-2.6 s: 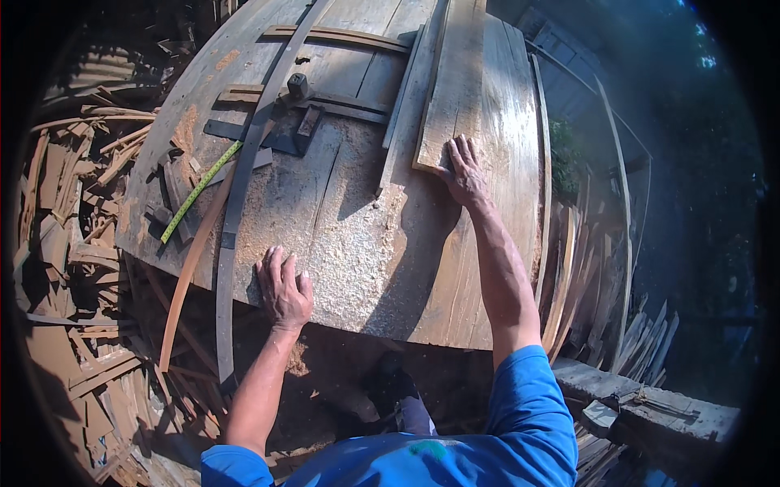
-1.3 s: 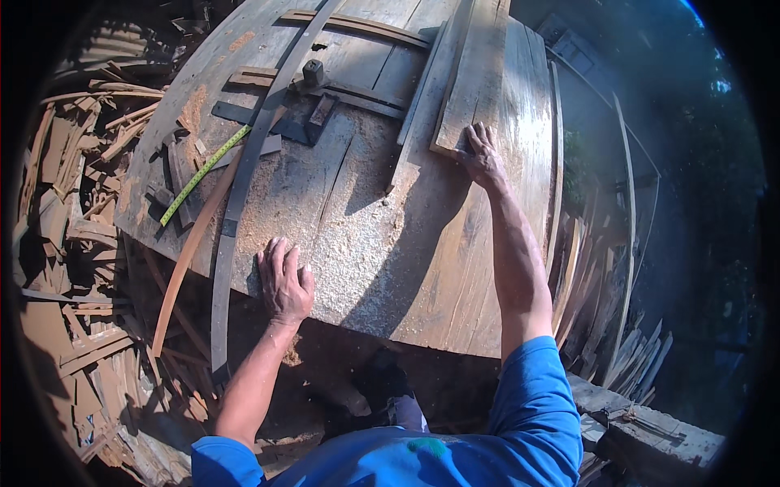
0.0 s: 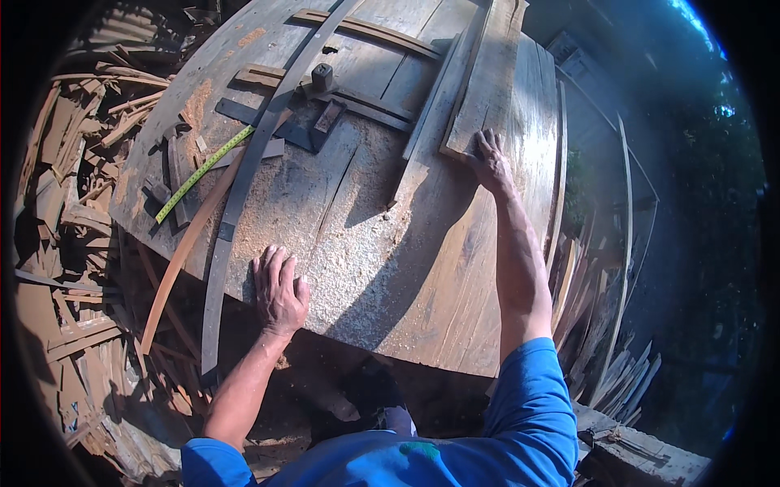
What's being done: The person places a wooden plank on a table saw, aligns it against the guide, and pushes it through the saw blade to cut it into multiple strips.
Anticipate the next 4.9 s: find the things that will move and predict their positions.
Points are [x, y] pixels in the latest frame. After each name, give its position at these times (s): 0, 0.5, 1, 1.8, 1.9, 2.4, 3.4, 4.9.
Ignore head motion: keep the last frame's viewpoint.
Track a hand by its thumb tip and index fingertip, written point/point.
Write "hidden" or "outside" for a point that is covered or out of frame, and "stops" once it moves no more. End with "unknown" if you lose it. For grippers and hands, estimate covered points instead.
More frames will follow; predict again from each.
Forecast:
wide wooden plank with a split end: [490, 68] [491, 66] [493, 65] [494, 63] [493, 64] [495, 56] [508, 56] [523, 56]
long thin pale wood strip: hidden hidden hidden hidden hidden hidden [476, 42] [417, 34]
right hand: [464, 157]/[479, 132] [466, 152]/[481, 128] [468, 147]/[481, 124] [470, 140]/[484, 119] [470, 139]/[485, 118] [470, 135]/[485, 114] [463, 142]/[480, 123] [475, 132]/[494, 120]

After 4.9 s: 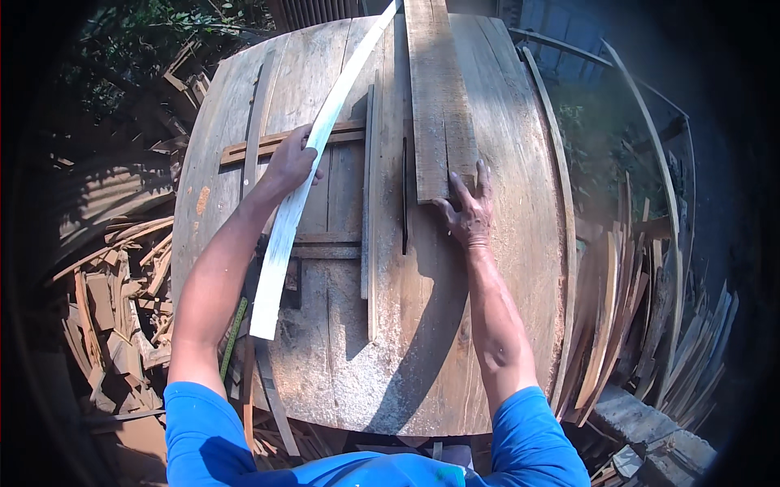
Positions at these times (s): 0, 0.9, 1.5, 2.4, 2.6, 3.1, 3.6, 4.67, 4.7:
wide wooden plank with a split end: [439, 88] [466, 88] [515, 185] [515, 185] [515, 185] [515, 185] [515, 185] [536, 217] [538, 221]
long thin pale wood strip: [313, 146] [293, 189] [235, 271] outside outside outside hidden hidden hidden
left hand: [318, 150]/[317, 129] [296, 247]/[287, 241] outside/[340, 482] outside outside outside outside [499, 440]/[494, 425] [503, 437]/[497, 420]
right hand: [440, 200]/[455, 174] [490, 153]/[492, 153] [580, 320]/[593, 292] outside outside outside outside [560, 338]/[570, 333] [562, 343]/[571, 338]

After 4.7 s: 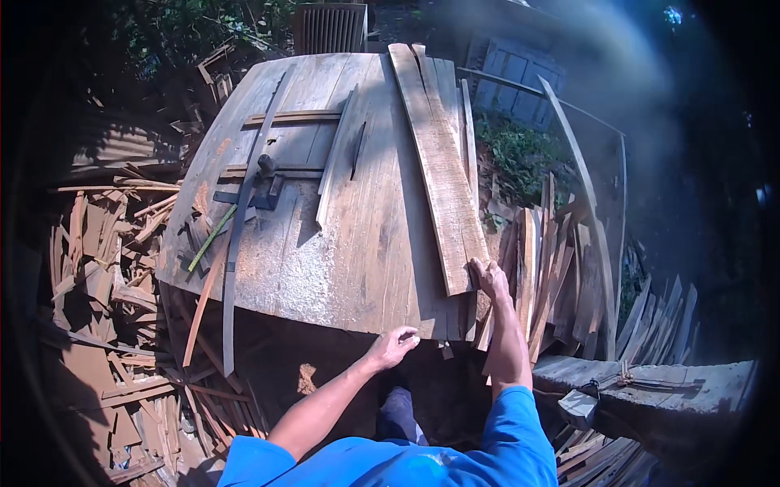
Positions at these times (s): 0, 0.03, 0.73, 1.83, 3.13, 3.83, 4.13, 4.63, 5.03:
wide wooden plank with a split end: [441, 164] [441, 165] [392, 330] [461, 336] [341, 409] [335, 402] [332, 393] [327, 385] [328, 380]
left hand: [416, 342]/[413, 335] [419, 337]/[415, 330] [353, 431]/[368, 430] outside outside/[306, 483] outside outside outside outside
right hand: [471, 262]/[486, 270] [472, 264]/[486, 273] [408, 457]/[406, 435] outside [368, 461]/[387, 435] [355, 375]/[358, 361] [346, 362]/[367, 343] [342, 352]/[364, 332] [345, 346]/[366, 328]

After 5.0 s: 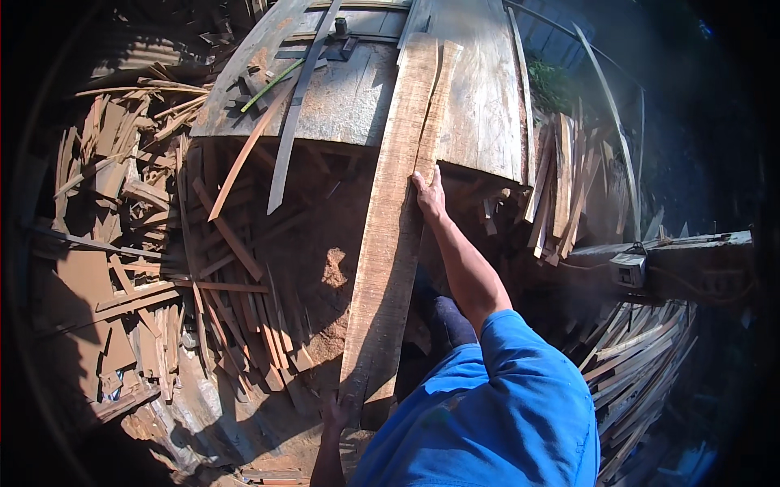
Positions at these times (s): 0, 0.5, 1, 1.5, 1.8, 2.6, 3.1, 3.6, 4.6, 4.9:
wide wooden plank with a split end: [395, 209] [397, 203] [398, 196] [400, 182] [402, 170] [406, 151] [406, 142] [406, 138] [410, 116] [412, 112]
left hand: [353, 395]/[338, 389] [351, 391]/[339, 387] [351, 382]/[340, 380] [355, 365]/[343, 365] [355, 351]/[343, 352] [356, 326]/[349, 328] [359, 303]/[352, 310] [358, 293]/[337, 303] [368, 251]/[349, 268] [370, 242]/[352, 258]
right hand: [417, 173]/[435, 164] [416, 169]/[436, 161] [416, 161]/[438, 154] [420, 144]/[439, 141] [421, 133]/[439, 132] [423, 113]/[439, 114] [424, 102]/[439, 106] [416, 163]/[434, 147] [420, 134]/[436, 120] [421, 128]/[437, 115]

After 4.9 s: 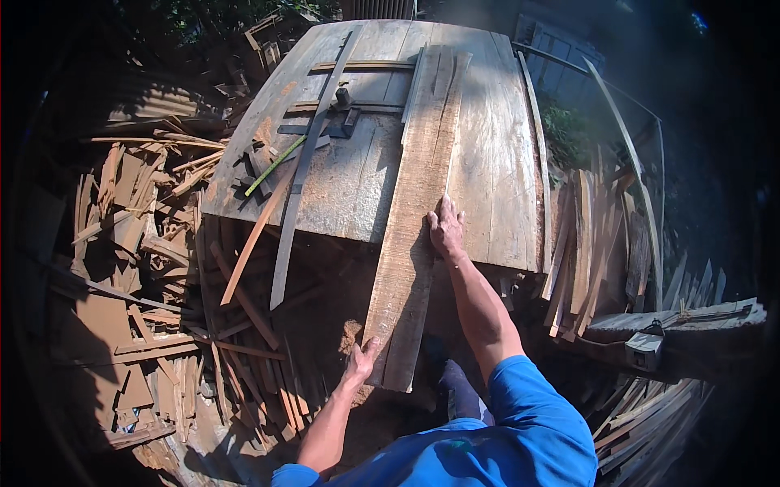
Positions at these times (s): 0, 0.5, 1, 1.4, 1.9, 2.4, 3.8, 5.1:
wide wooden plank with a split end: [419, 198] [423, 187] [422, 177] [424, 167] [424, 172] [426, 166] [428, 136] [429, 115]
left hand: [377, 340]/[362, 349] [381, 325]/[364, 335] [382, 311]/[362, 321] [385, 298]/[363, 309] [392, 278]/[374, 291] [399, 261]/[377, 266] [388, 250]/[396, 228] [391, 208]/[402, 189]

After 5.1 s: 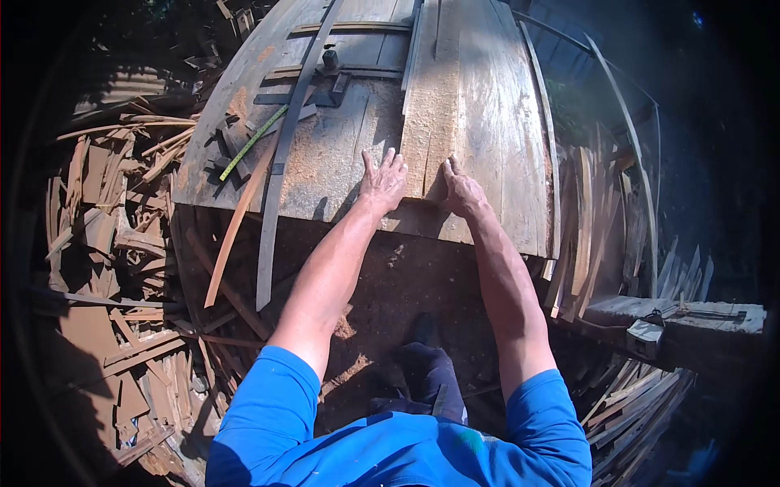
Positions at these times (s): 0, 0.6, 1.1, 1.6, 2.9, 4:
wide wooden plank with a split end: [435, 83] [436, 67] [437, 54] [438, 50] [443, 43] [439, 39]
left hand: [390, 187]/[402, 165] [394, 166]/[405, 149] [398, 153]/[407, 138] [401, 143]/[406, 131] [400, 130]/[406, 114] [403, 109]/[410, 97]
right hand: [446, 206]/[450, 161] [449, 184]/[451, 143] [450, 172]/[452, 131] [449, 162]/[451, 123] [451, 144]/[454, 122] [450, 123]/[453, 103]

